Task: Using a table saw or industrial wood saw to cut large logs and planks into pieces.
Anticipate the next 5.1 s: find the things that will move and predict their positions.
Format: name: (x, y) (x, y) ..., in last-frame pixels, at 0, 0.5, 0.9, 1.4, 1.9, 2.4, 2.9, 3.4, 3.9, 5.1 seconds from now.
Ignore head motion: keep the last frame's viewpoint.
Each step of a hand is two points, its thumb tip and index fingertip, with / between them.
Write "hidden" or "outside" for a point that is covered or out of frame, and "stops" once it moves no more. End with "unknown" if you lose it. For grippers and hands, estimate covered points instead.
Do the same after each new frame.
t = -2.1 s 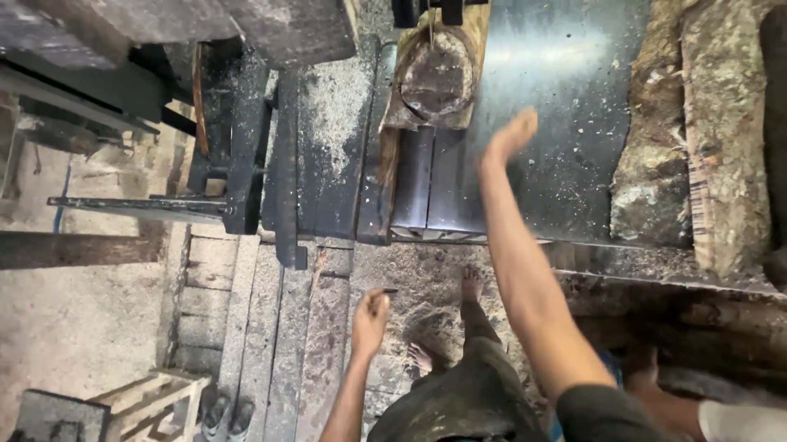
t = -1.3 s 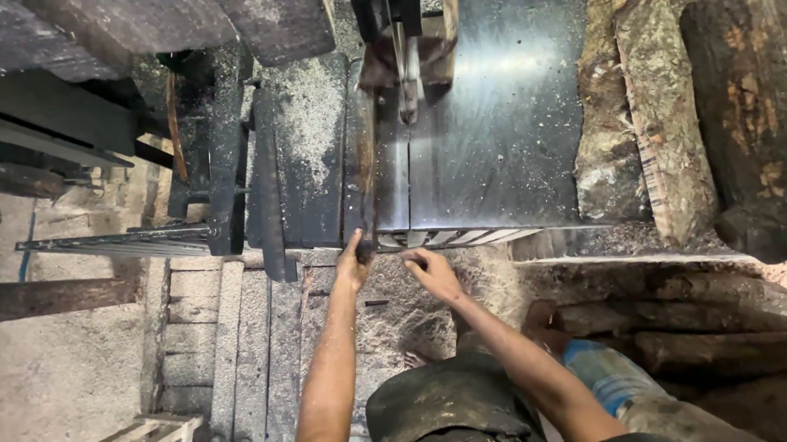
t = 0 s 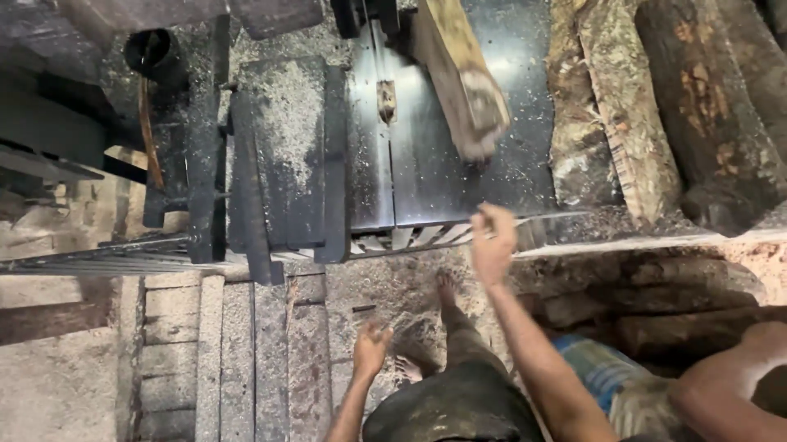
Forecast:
squared log with yellowish bark: (457, 68) (473, 82) (478, 104) (476, 106) (465, 118) (465, 118) (465, 118) (450, 141) (437, 255) (405, 223)
dark wooden spacer board: (334, 166) (334, 166) (334, 166) (334, 166) (335, 173) (330, 190) (348, 153) stops
left hand: (386, 326)/(367, 316) (433, 308)/(423, 294) (448, 284)/(441, 273) (354, 247)/(319, 261) (336, 247)/(339, 262) (330, 288)/(360, 270) (449, 266)/(457, 264) (435, 229)/(446, 228) (407, 388)/(416, 384) (387, 364)/(395, 352)
right hand: (477, 216)/(482, 208) (466, 134)/(499, 85) (465, 143)/(498, 100) (465, 139)/(494, 101) (397, 218)/(397, 190) (347, 243)/(360, 211) (446, 227)/(446, 224) (475, 202)/(486, 181) (466, 328)/(463, 315) (442, 298)/(431, 288)

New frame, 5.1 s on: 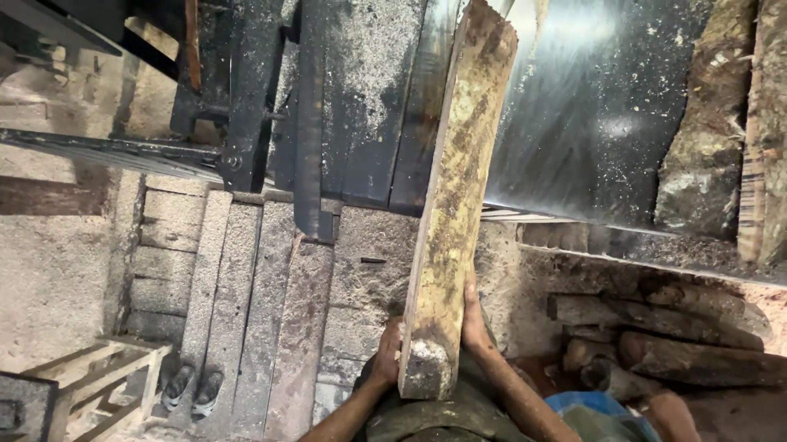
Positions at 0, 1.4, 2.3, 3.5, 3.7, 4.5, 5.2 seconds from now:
squared log with yellowish bark: (457, 203) (453, 157) (471, 123) (480, 116) (477, 107) (464, 87) (465, 4)
left hand: (396, 332)/(405, 321) (400, 279)/(410, 271) (419, 297)/(420, 253) (438, 235)/(441, 209) (422, 198)/(439, 177) (417, 94)/(391, 60) (395, 305)/(396, 294)
right hand: (473, 286)/(459, 269) (470, 227)/(467, 211) (486, 277)/(479, 236) (510, 224)/(505, 199) (512, 198)/(513, 177) (587, 308)/(580, 296) (702, 270)/(688, 264)

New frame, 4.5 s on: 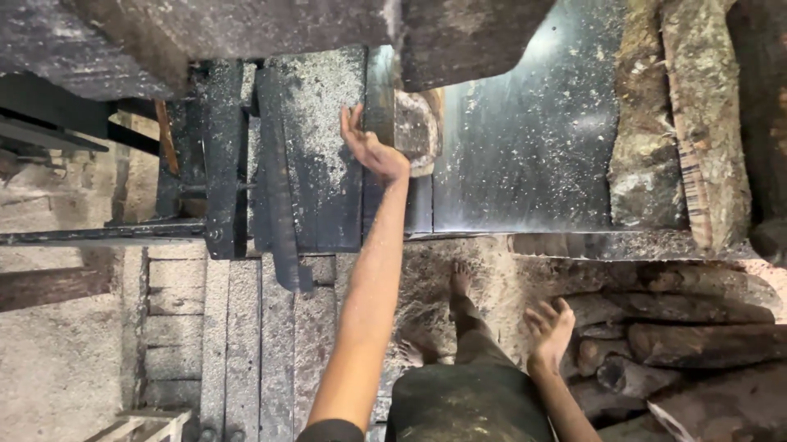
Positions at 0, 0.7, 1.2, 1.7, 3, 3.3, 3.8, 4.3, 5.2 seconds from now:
squared log with yellowish bark: (418, 120) (407, 49) hidden hidden hidden hidden hidden hidden hidden
thick slab with mottled bark: (707, 117) (707, 117) (731, 114) (581, 220) (469, 230) (471, 210) (477, 166) (487, 155) (513, 116)
left hand: (371, 134)/(343, 108) (385, 334)/(386, 323) (478, 294)/(477, 287) (498, 326)/(495, 308) (443, 344)/(436, 335) (444, 317)/(439, 311) (448, 276)/(430, 278) (448, 236)/(438, 247) (440, 335)/(424, 320)
right hand: (570, 311)/(564, 300) (675, 258)/(662, 253) (702, 206)/(683, 204) (553, 321)/(548, 306) (476, 323)/(497, 299) (478, 298)/(498, 274) (489, 253)/(500, 233) (496, 208)/(501, 192) (504, 170)/(508, 156)

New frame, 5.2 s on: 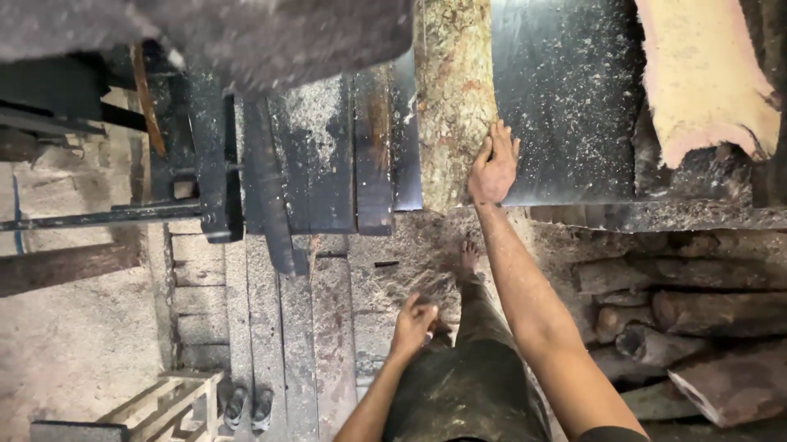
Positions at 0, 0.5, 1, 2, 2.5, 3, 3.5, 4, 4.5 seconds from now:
thick slab with mottled bark: (455, 92) (481, 45) (488, 11) outside outside (496, 82) (493, 126) (417, 259) (396, 193)
left hand: (433, 311)/(418, 295) (422, 307)/(407, 292) (408, 273)/(389, 262) (378, 235)/(382, 233) (370, 236)/(353, 233) (448, 284)/(440, 270) (477, 221)/(482, 217) (429, 369)/(429, 357) (409, 311)/(414, 308)
right hand: (488, 138)/(493, 122) (492, 98)/(496, 83) (489, 80)/(494, 65) (537, 104)/(535, 91) (375, 220)/(393, 185) (499, 153)/(541, 119) (480, 204)/(519, 168) (443, 337)/(467, 296) (427, 277)/(451, 242)

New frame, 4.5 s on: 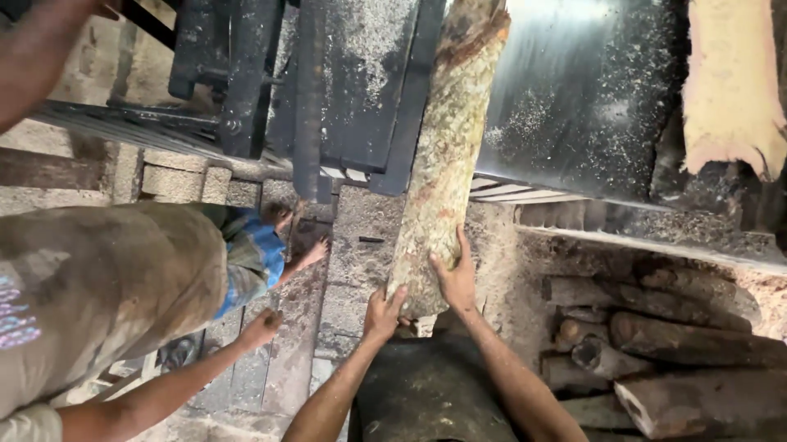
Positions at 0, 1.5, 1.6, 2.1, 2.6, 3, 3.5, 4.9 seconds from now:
thick slab with mottled bark: (448, 153) (465, 114) (465, 114) (463, 77) (469, 31) outside hidden hidden
thin slab with pale sawn face: (732, 76) (732, 76) (732, 76) (732, 76) (732, 76) (765, 41) (562, 197) (475, 204)
left hand: (404, 287)/(405, 286) (411, 261)/(414, 259) (412, 254)/(416, 257) (415, 211)/(416, 214) (423, 158)/(418, 180) (428, 274)/(427, 275) (428, 249)/(427, 248) (445, 278)/(441, 268)
right hand: (430, 256)/(460, 226) (438, 265)/(452, 236) (440, 262)/(452, 233) (442, 215)/(455, 184) (512, 156)/(526, 134) (697, 117)/(723, 85) (529, 284)/(532, 274) (460, 304)/(494, 278)

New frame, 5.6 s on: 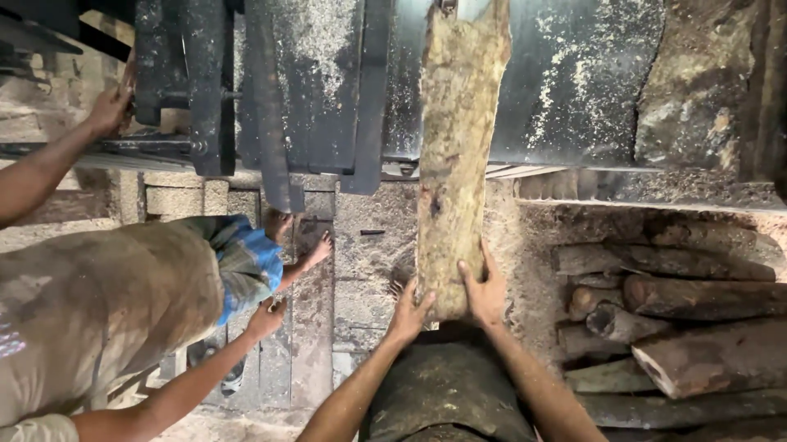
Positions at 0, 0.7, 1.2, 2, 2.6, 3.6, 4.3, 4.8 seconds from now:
dark wooden spacer board: (370, 88) (370, 88) (370, 88) (384, 94) (382, 60) stops
thin slab with pale sawn face: (457, 153) (456, 87) (454, 52) outside hidden (466, 165) (425, 88) (442, 46)
left hand: (434, 292)/(422, 271) (434, 188)/(421, 187) (420, 230)/(412, 222) (347, 204)/(384, 197) (405, 266)/(409, 262) (425, 281)/(415, 273) (418, 220)/(389, 203) (405, 180)/(413, 175)
right hand: (459, 263)/(483, 237) (471, 150)/(479, 141) (473, 128)/(479, 119) (384, 178)/(400, 143) (428, 176)/(432, 150) (438, 269)/(471, 240) (423, 195)/(446, 166) (430, 175)/(444, 147)

